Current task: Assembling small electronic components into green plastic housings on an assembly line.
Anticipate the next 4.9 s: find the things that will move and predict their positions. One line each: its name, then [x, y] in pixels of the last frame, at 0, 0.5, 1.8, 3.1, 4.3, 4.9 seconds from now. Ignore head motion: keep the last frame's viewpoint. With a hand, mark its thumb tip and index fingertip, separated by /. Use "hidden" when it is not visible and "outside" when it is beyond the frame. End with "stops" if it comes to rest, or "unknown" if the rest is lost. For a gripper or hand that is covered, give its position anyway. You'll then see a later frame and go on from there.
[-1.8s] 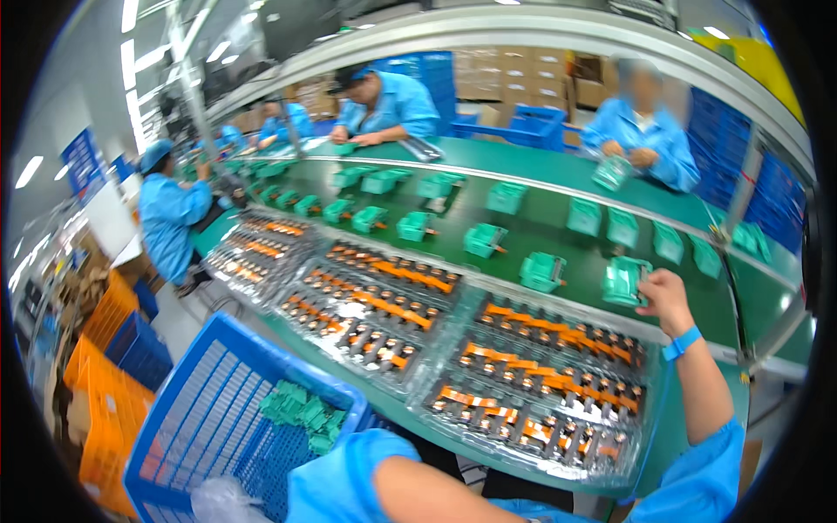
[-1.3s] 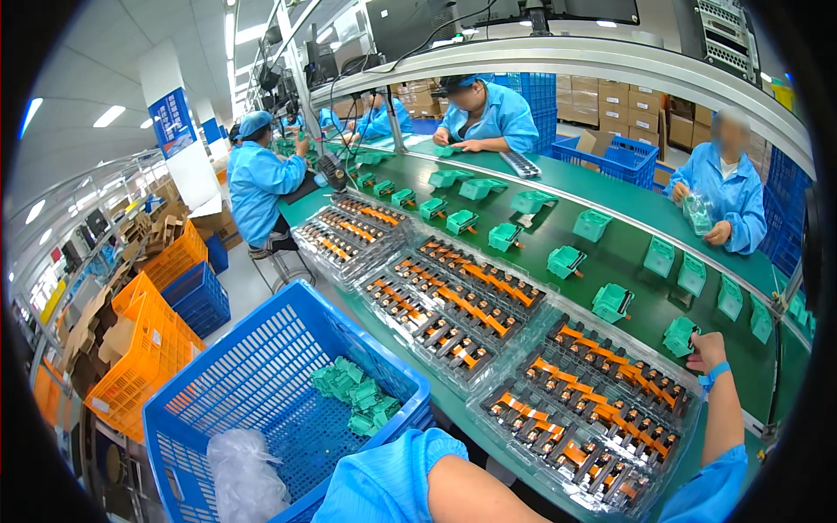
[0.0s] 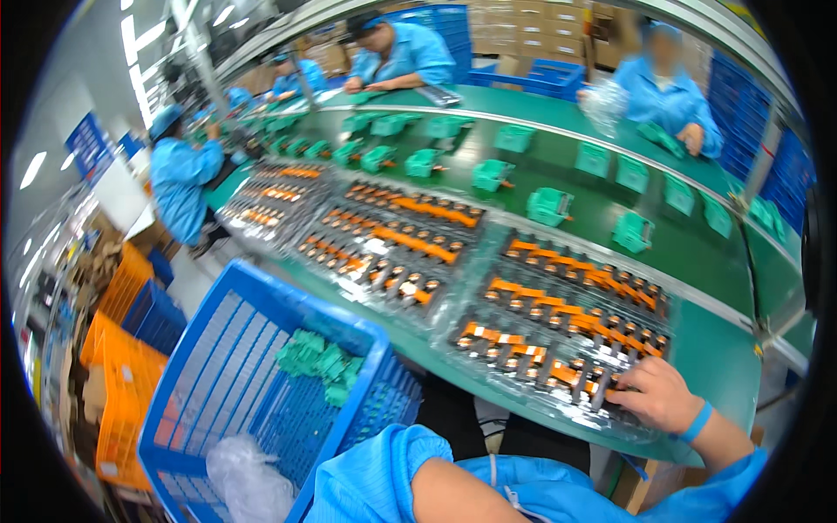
green plastic housing: hidden hidden [375, 428] [525, 333] [524, 340] [532, 348]
black component with orange ribbon cable: [611, 388] [657, 335] [612, 325] [549, 331] [566, 320] [558, 331]
right hand: [628, 405]/[613, 399] [665, 331]/[658, 327] [620, 314]/[614, 305] [560, 325]/[549, 328] [569, 334]/[575, 321] [560, 338]/[561, 328]

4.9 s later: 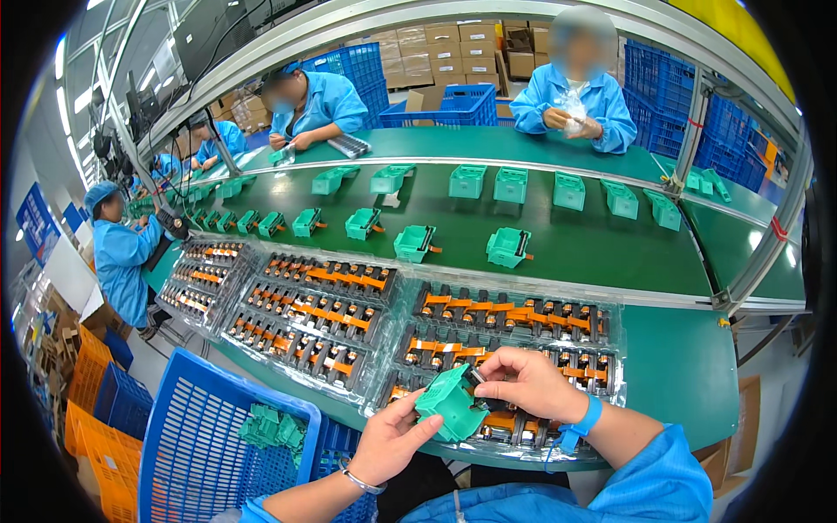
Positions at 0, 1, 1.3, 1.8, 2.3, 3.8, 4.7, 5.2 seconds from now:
left hand: [438, 421]/[436, 389] [432, 413]/[438, 391] [439, 417]/[435, 391] [445, 419]/[437, 392] [447, 423]/[438, 398] [462, 433]/[441, 406] [433, 410]/[430, 376] [452, 400]/[443, 371]
right hand: [478, 389]/[479, 378] [476, 403]/[478, 381] [475, 399]/[479, 378] [475, 395]/[478, 369] [474, 390]/[470, 359] [475, 393]/[467, 370] [473, 392]/[466, 373] [469, 404]/[461, 382]

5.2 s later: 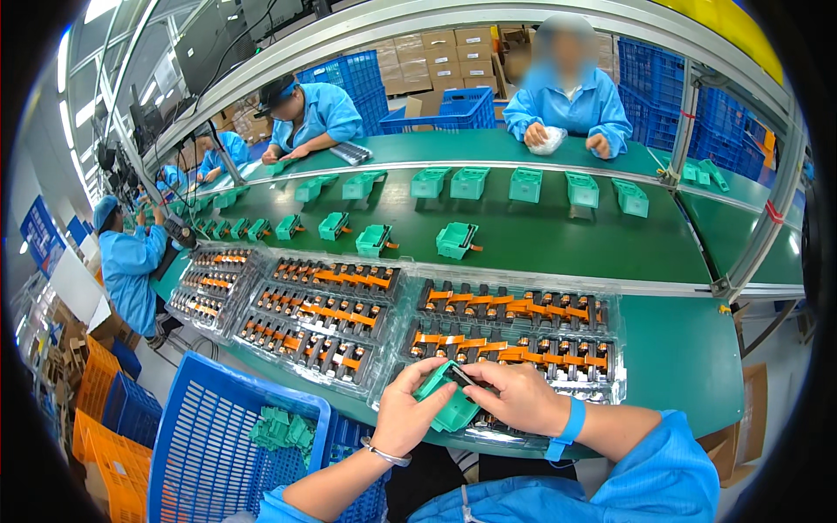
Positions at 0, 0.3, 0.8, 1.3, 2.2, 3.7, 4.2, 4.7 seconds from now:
green plastic housing: [449, 397] [440, 402] [439, 404] [438, 402] [448, 406] [546, 241] [536, 242] [489, 245]
black component with orange ribbon cable: [462, 377] [452, 381] [451, 383] [449, 381] [460, 384] [564, 234] [551, 237] [504, 239]
left hand: [455, 390]/[445, 363] [449, 389]/[440, 367] [452, 393]/[440, 369] [450, 395]/[439, 372] [453, 397]/[442, 367] [262, 412]/[251, 398] [313, 522]/[303, 517] [350, 488]/[321, 482]
right hand: [470, 393]/[462, 372] [465, 396]/[460, 374] [467, 397]/[462, 375] [466, 396]/[460, 374] [471, 395]/[465, 377] [560, 240]/[567, 234] [564, 232]/[570, 234] [611, 208]/[611, 210]

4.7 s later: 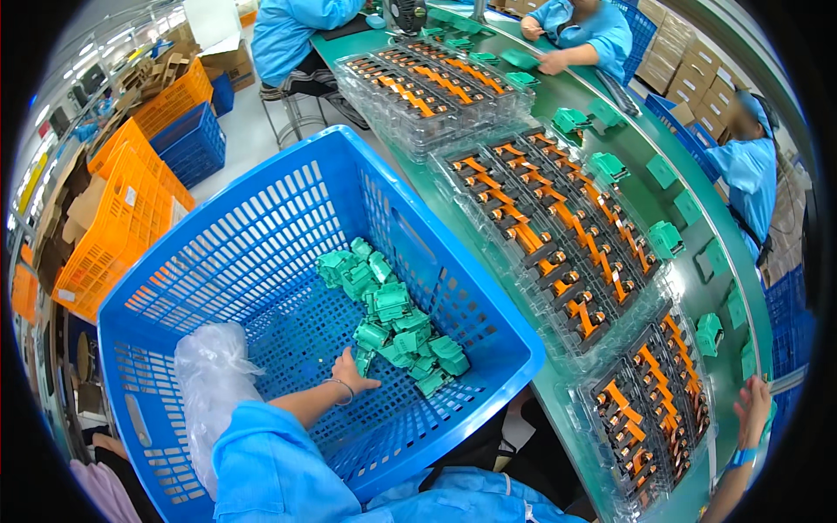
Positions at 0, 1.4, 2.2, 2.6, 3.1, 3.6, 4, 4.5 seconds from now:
green plastic housing: [365, 358] [598, 372] [620, 427] [626, 435] [622, 436] [625, 437] [735, 376] [707, 354]
black component with orange ribbon cable: hidden [647, 482] [678, 444] [656, 431] [645, 436] [646, 435] [740, 389] [715, 362]
left hand: [375, 382]/[348, 351] [666, 393]/[662, 368] [630, 458]/[655, 402] [633, 461]/[652, 410] [632, 461]/[652, 415] [639, 451]/[650, 407] [597, 364]/[605, 332] [332, 339]/[329, 330]
right hand: [758, 380]/[754, 378] [644, 499]/[647, 489] [686, 456]/[691, 446] [665, 447]/[668, 438] [654, 448]/[655, 438] [651, 449]/[654, 440] [736, 392]/[737, 395] [717, 362]/[714, 366]

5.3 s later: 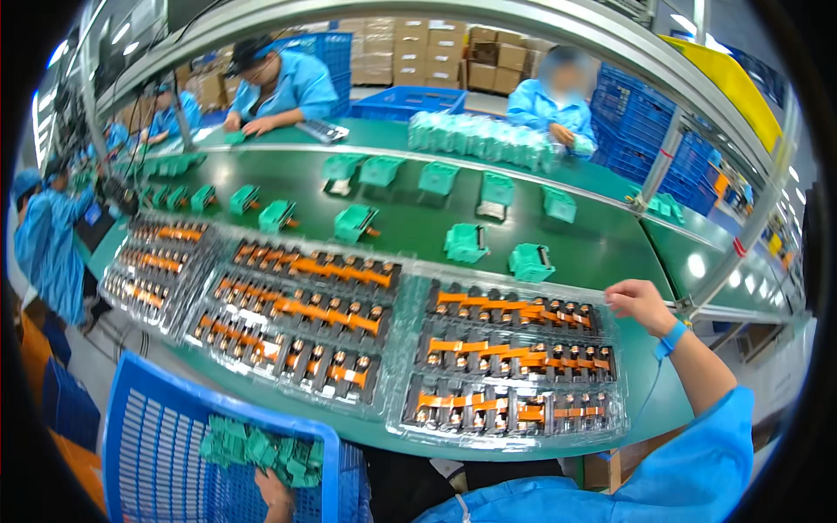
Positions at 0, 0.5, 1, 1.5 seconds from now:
green plastic housing: hidden hidden [386, 405] [485, 382]
left hand: [280, 477]/[261, 468] [191, 485]/[186, 472] [364, 439]/[373, 383] [480, 403]/[470, 373]
right hand: [613, 297]/[608, 294] [526, 276]/[516, 273] [597, 306]/[588, 296] [616, 363]/[605, 361]

